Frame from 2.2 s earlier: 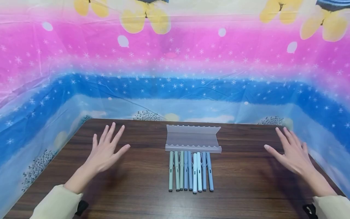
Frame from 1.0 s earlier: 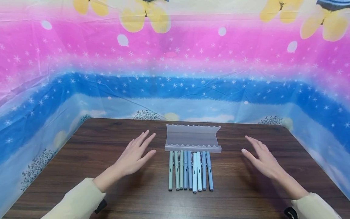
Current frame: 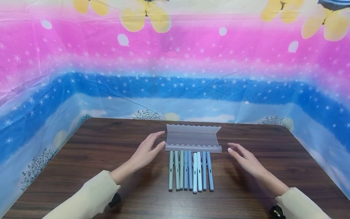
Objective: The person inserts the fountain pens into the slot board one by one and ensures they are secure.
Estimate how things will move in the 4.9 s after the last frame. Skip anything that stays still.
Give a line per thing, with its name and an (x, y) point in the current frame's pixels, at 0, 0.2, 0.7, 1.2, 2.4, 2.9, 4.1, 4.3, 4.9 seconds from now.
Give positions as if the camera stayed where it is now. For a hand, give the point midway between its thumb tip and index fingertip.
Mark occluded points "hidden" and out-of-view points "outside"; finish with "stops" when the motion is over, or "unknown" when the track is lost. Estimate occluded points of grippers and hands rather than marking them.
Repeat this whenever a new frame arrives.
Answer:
blue-gray fountain pen: (210, 172) (210, 172) (210, 172) (210, 172) (214, 172) (218, 175) (220, 165) (220, 162) (221, 151)
left hand: (163, 135) (163, 133) (163, 130) (164, 128) (166, 123) stops
right hand: (223, 145) (219, 148) (211, 152) (206, 154) (203, 155) (204, 156) (208, 145) (209, 143) (212, 134)

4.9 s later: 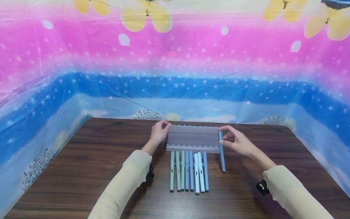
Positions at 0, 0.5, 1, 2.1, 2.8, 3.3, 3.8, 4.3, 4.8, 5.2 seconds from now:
blue-gray fountain pen: (222, 151) (223, 139) (222, 130) (219, 132) stops
right hand: (214, 134) (216, 124) (216, 116) (214, 120) (213, 120) (213, 119) (217, 118) (215, 128) (213, 139) (211, 146)

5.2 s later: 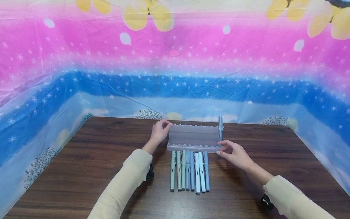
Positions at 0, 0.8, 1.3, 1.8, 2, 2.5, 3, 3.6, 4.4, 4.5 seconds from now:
blue-gray fountain pen: (207, 172) (207, 172) (207, 173) (215, 175) (217, 175) (218, 172) (217, 159) (219, 142) (218, 129) (218, 129)
right hand: (212, 146) (202, 154) (202, 155) (203, 156) (203, 156) (205, 152) (208, 140) (212, 126) (213, 116) (213, 116)

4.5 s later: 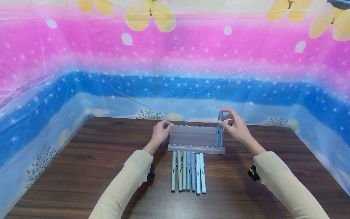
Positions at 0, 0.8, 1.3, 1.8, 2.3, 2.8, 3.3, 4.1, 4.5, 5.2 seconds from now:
right hand: (214, 116) (210, 121) (211, 121) (211, 121) (211, 121) (211, 121) (212, 119) (204, 140) (201, 147) (198, 154)

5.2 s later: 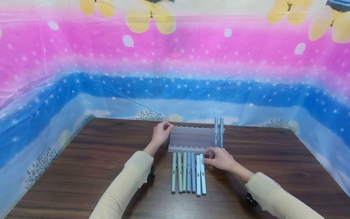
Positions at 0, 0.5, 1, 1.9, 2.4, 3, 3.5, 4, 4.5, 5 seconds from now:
pale light-blue fountain pen: (203, 175) (207, 176) (213, 176) (214, 176) (215, 176) (214, 167) (214, 155) (215, 143) (216, 133) (213, 132)
right hand: (199, 155) (199, 156) (201, 158) (199, 160) (199, 159) (200, 150) (203, 137) (207, 126) (209, 117) (208, 116)

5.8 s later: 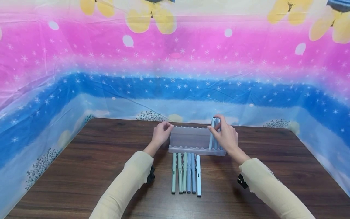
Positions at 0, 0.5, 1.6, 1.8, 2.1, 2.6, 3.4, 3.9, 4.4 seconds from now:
right hand: (206, 120) (205, 122) (208, 122) (207, 122) (206, 122) (206, 122) (207, 122) (204, 135) (200, 147)

